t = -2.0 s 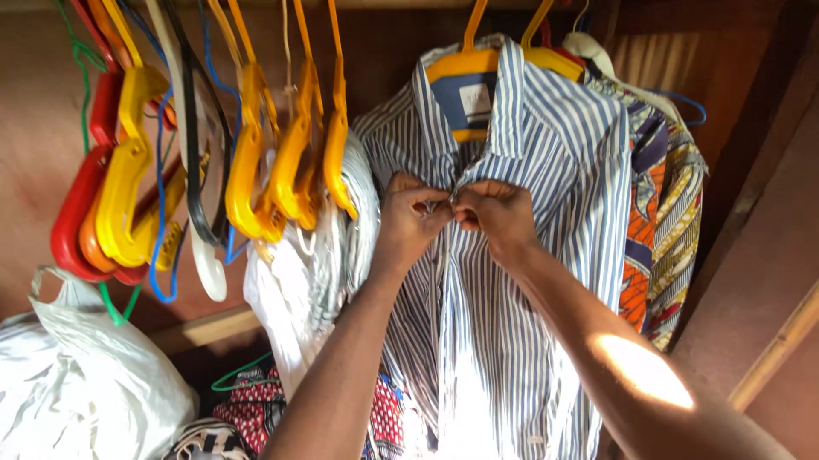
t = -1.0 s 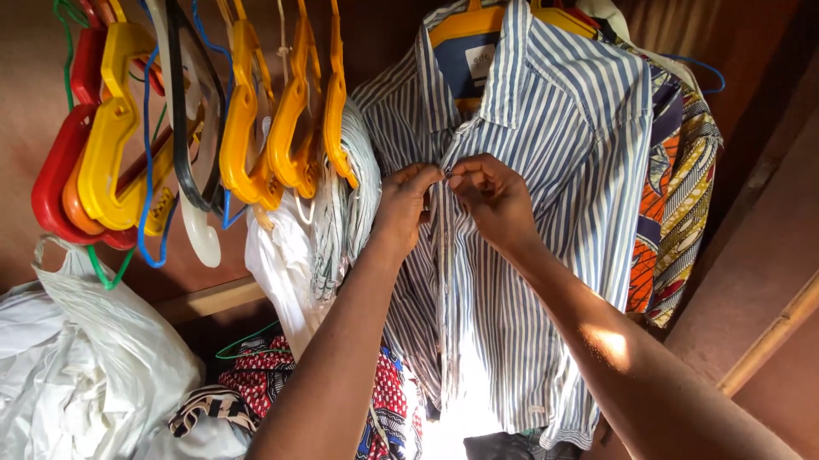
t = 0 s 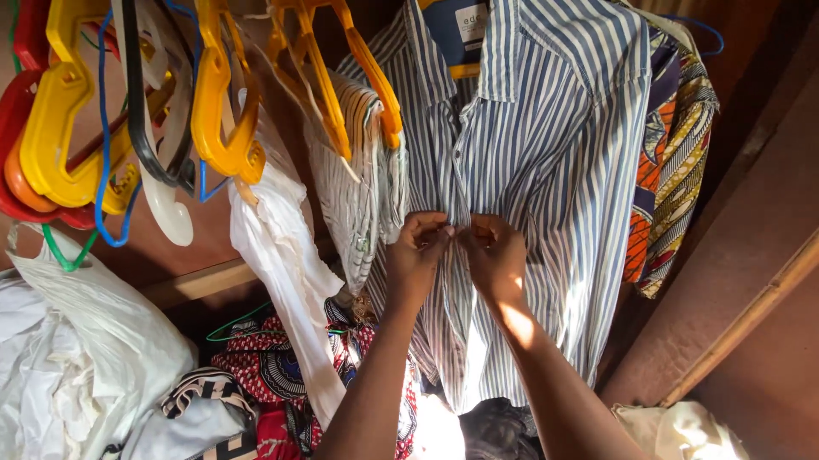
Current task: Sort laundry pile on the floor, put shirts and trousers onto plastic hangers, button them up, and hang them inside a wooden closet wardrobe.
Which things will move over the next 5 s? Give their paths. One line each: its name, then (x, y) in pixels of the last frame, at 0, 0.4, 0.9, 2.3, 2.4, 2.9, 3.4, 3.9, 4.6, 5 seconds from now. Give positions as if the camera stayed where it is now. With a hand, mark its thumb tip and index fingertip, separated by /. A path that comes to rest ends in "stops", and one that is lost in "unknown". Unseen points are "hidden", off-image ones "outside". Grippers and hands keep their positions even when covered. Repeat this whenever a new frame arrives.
left hand: (450, 230)/(443, 218) (447, 232)/(444, 223) (454, 227)/(451, 219) (453, 218)/(454, 212) (452, 217)/(451, 212) (449, 228)/(452, 212) (454, 230)/(453, 218) (446, 220)/(454, 230) (445, 239)/(455, 243) (455, 274)/(452, 264)
right hand: (458, 229)/(468, 221) (458, 233)/(464, 222) (465, 231)/(466, 224) (463, 218)/(463, 214) (462, 223)/(459, 217) (462, 215)/(461, 217) (465, 211)/(464, 226) (462, 228)/(460, 229) (453, 270)/(462, 244) (463, 274)/(467, 269)

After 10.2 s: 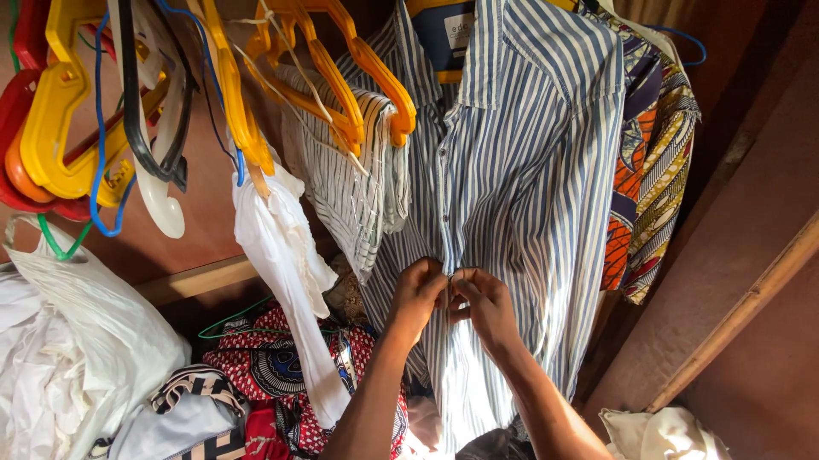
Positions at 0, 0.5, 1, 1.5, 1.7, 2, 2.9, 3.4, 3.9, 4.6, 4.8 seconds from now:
blue and white striped shirt on hanger: (486, 204) (490, 198) (487, 192) (504, 189) (509, 193) (514, 187) (504, 201) (519, 214) (536, 224) stops
left hand: (445, 274)/(444, 282) (445, 226)/(417, 245) (441, 219)/(404, 219) (458, 208)/(427, 191) (462, 200)/(432, 186) (464, 203)/(456, 180) (490, 197)/(457, 143) (475, 181)/(466, 161) (493, 179)/(497, 176) (457, 233)/(468, 231) (460, 222)/(476, 215)
right hand: (458, 277)/(450, 285) (452, 218)/(428, 187) (491, 250)/(487, 228) (531, 268)/(536, 247) (524, 253)/(526, 232) (530, 250)/(520, 225) (529, 253)/(519, 217) (559, 207)/(552, 157) (535, 227)/(536, 198) (612, 241)/(589, 223) (647, 244)/(610, 226)

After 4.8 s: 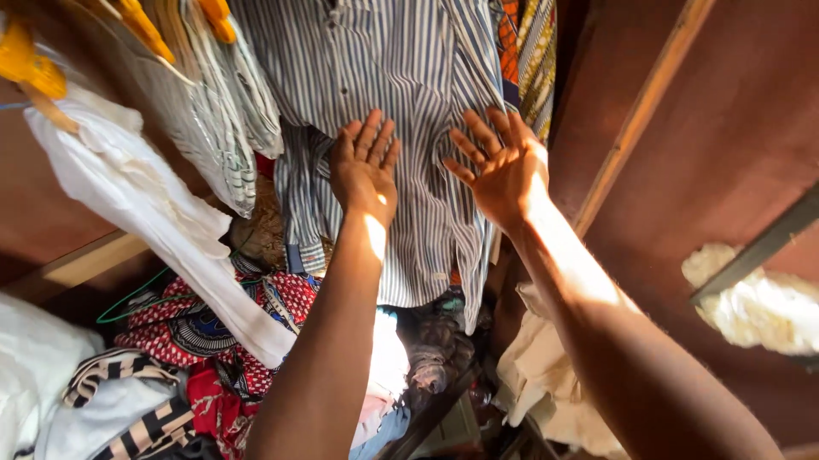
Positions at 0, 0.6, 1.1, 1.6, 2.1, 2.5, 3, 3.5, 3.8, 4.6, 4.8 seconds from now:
left hand: (343, 131)/(361, 121) (434, 144)/(470, 129) (590, 243)/(644, 232) outside unknown
right hand: (516, 116)/(488, 108) (705, 208)/(645, 176) outside unknown

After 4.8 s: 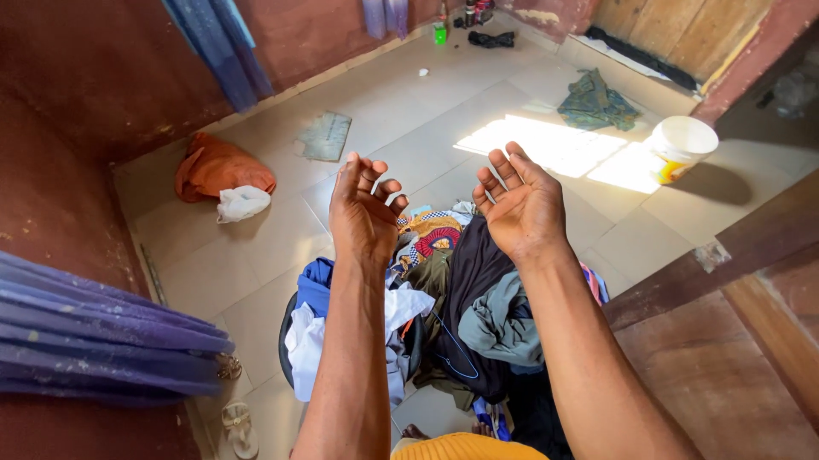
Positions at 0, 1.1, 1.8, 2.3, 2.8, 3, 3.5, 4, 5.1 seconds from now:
black drawstring trousers: (467, 294) (467, 294) (467, 294) (467, 294) (476, 287) (476, 256) (456, 133) (422, 135) (202, 227)
left hand: (351, 156)/(362, 167) (430, 146)/(446, 146) (448, 197)/(453, 199) (469, 249)/(464, 250) (475, 268)/(460, 248) (471, 232)/(473, 225) (410, 16)/(424, 26) (364, 37)/(359, 47) (28, 20)/(57, 26)
right hand: (516, 156)/(510, 145) (547, 165)/(531, 160) (516, 216)/(512, 216) (470, 256)/(475, 257) (482, 235)/(486, 233) (480, 193)/(481, 196) (460, 116)/(458, 112) outside (229, 150)/(213, 57)

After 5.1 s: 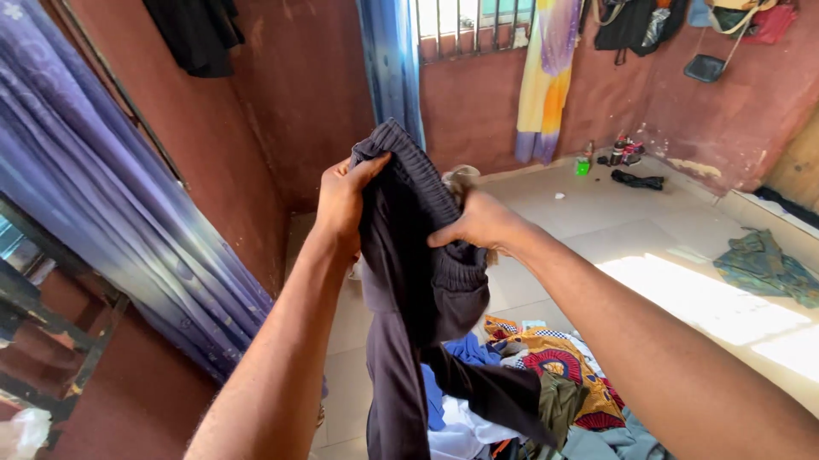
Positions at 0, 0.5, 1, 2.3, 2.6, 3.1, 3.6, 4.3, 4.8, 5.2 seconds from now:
black drawstring trousers: (416, 281) (379, 309) (399, 317) (456, 350) (433, 417) outside hidden hidden hidden hidden
left hand: (381, 157)/(387, 160) (308, 223)/(327, 202) (310, 261)/(296, 245) (280, 237)/(269, 222) (300, 327)/(237, 312) outside unknown
right hand: (432, 237)/(439, 180) (387, 195)/(383, 198) (389, 223)/(365, 199) (430, 211)/(391, 216) (370, 341)/(318, 341) unknown

